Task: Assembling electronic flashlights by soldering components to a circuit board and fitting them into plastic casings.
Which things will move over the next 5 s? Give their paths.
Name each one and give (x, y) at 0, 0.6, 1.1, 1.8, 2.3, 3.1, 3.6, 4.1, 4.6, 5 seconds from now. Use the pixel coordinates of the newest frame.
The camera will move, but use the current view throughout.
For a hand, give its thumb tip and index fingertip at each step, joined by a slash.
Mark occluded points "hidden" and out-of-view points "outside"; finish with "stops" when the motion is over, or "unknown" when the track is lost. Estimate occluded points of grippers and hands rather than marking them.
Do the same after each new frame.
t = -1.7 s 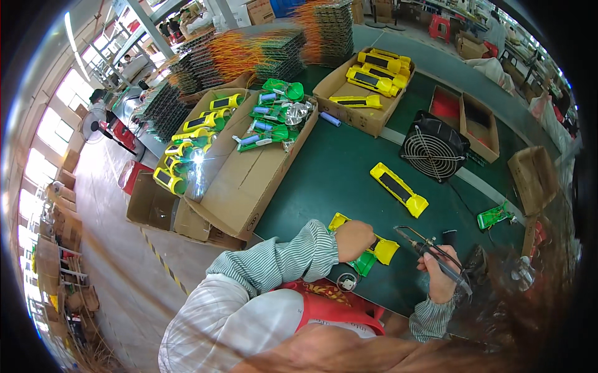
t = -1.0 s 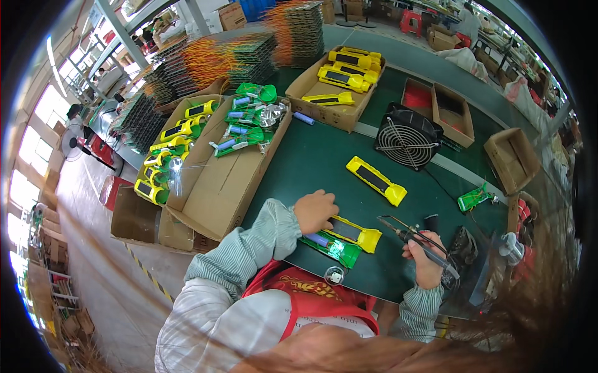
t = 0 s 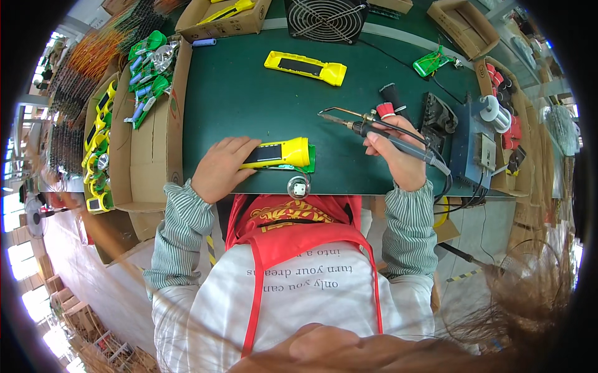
soldering iron with solder feeder: (385, 137) (386, 136) (367, 113) (346, 102) (361, 114) (413, 122) (408, 125) (390, 146) (375, 159) (363, 165)
yellow flashlight casing half: (269, 153) (176, 141) (88, 109) (89, 119) (90, 128) (90, 128) (90, 128) hidden hidden hidden
green casing half with circuit board, battery and reflector: (278, 166) (168, 158) (91, 102) (91, 112) (91, 120) (91, 120) (91, 120) hidden hidden hidden
yellow flashlight casing half: (305, 67) (305, 67) (305, 67) (305, 67) (305, 67) (305, 67) (294, 75) (276, 124) (272, 120) (272, 120)
green casing half with circuit board, battery and reflector: (147, 103) (147, 103) (147, 103) (147, 103) (148, 103) (300, 100) (303, 99) (285, 152) (277, 150) (275, 148)
left hand: (251, 174)/(257, 140) (177, 154)/(175, 127) (87, 123)/(83, 107) (108, 113)/(109, 98) (145, 129)/(142, 112) (273, 111)/(284, 87) (281, 110)/(287, 89) (264, 162)/(264, 142) (274, 154)/(275, 145) (279, 155)/(277, 149)
right hand: (370, 137)/(373, 127) (373, 130)/(376, 122) (352, 111)/(358, 104) (330, 104)/(338, 95) (348, 114)/(355, 105) (402, 118)/(408, 110) (397, 123)/(402, 113) (376, 147)/(384, 135) (358, 160)/(365, 148) (349, 170)/(352, 159)

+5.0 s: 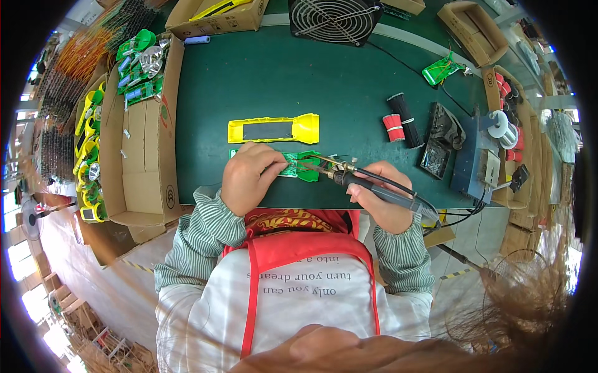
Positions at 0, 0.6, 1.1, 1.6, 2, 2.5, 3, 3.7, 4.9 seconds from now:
soldering iron with solder feeder: (369, 185) (360, 185) (357, 187) (366, 182) (366, 183) (368, 184) (370, 184) (357, 182) (377, 177)
left hand: (280, 168)/(279, 162) (274, 173)/(274, 168) (274, 174)/(275, 167) (274, 174)/(275, 167) (274, 174)/(274, 167) (220, 185)/(218, 172) (253, 161)/(248, 156) (278, 175)/(278, 171) (278, 174)/(277, 171)
right hand: (355, 189)/(358, 177) (336, 185)/(341, 178) (335, 186)/(342, 178) (346, 184)/(352, 177) (347, 185)/(352, 178) unknown

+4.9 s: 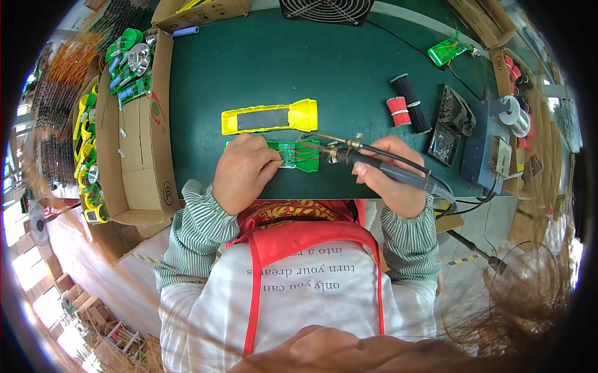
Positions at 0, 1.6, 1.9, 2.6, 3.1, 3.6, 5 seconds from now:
soldering iron with solder feeder: (381, 166) (382, 141) (379, 134) (332, 126) (326, 127) (332, 125) (378, 128)
yellow flashlight casing half: (269, 118) (276, 123) (291, 130) (284, 132) stops
left hand: (276, 164)/(275, 161) (264, 128)/(263, 126) (269, 134)/(271, 128) (248, 135)/(248, 135) unknown
right hand: (356, 170)/(362, 159) (360, 141)/(365, 127) (356, 135)/(360, 121) (306, 132)/(312, 126) (302, 134)/(307, 127) (307, 132)/(312, 125) (360, 131)/(365, 124)

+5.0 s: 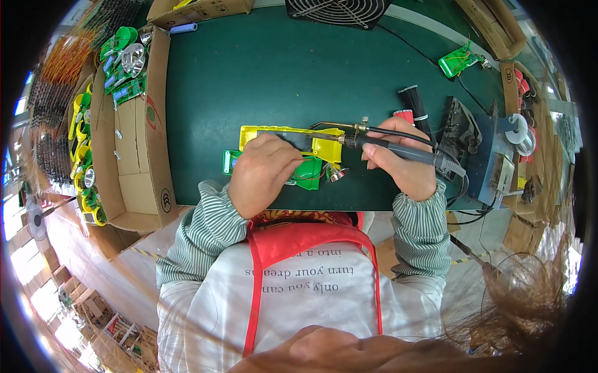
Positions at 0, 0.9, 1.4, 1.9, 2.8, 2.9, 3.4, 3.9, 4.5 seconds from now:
soldering iron with solder feeder: (383, 145) (379, 137) (376, 135) (397, 138) (393, 132) (392, 131) (399, 135) (410, 146) (410, 160)
yellow flashlight casing half: (291, 142) (291, 142) (291, 142) (291, 142) (291, 142) (291, 142) (293, 141) (284, 140) (265, 151)
green casing half with circuit board, battery and reflector: (273, 168) (273, 168) (273, 168) (273, 168) (273, 168) (273, 168) (273, 168) (273, 168) (276, 156)
left hand: (295, 164)/(296, 156) (296, 148)/(292, 147) (297, 150)/(292, 148) (297, 149)/(291, 148) (295, 152)/(291, 150) (295, 153)/(291, 151) (290, 147)/(286, 144) (253, 144)/(251, 131) (253, 173)/(251, 140)
right hand: (364, 148)/(370, 139) (360, 144)/(365, 135) (357, 142)/(362, 134) (378, 141)/(380, 133) (381, 133)/(385, 124) (382, 131)/(385, 123) (389, 134)/(391, 124) (399, 147)/(404, 134) (400, 156)/(400, 145)

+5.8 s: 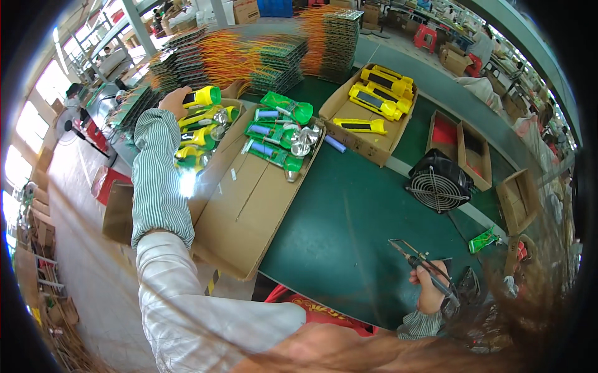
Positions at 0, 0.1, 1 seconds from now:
yellow flashlight casing half: (194, 98) (204, 99) (215, 101)
green casing half with circuit board, battery and reflector: (211, 96) (219, 98) (228, 98)
left hand: (184, 111)/(189, 92) (191, 111)/(197, 92) (351, 126)/(356, 109)

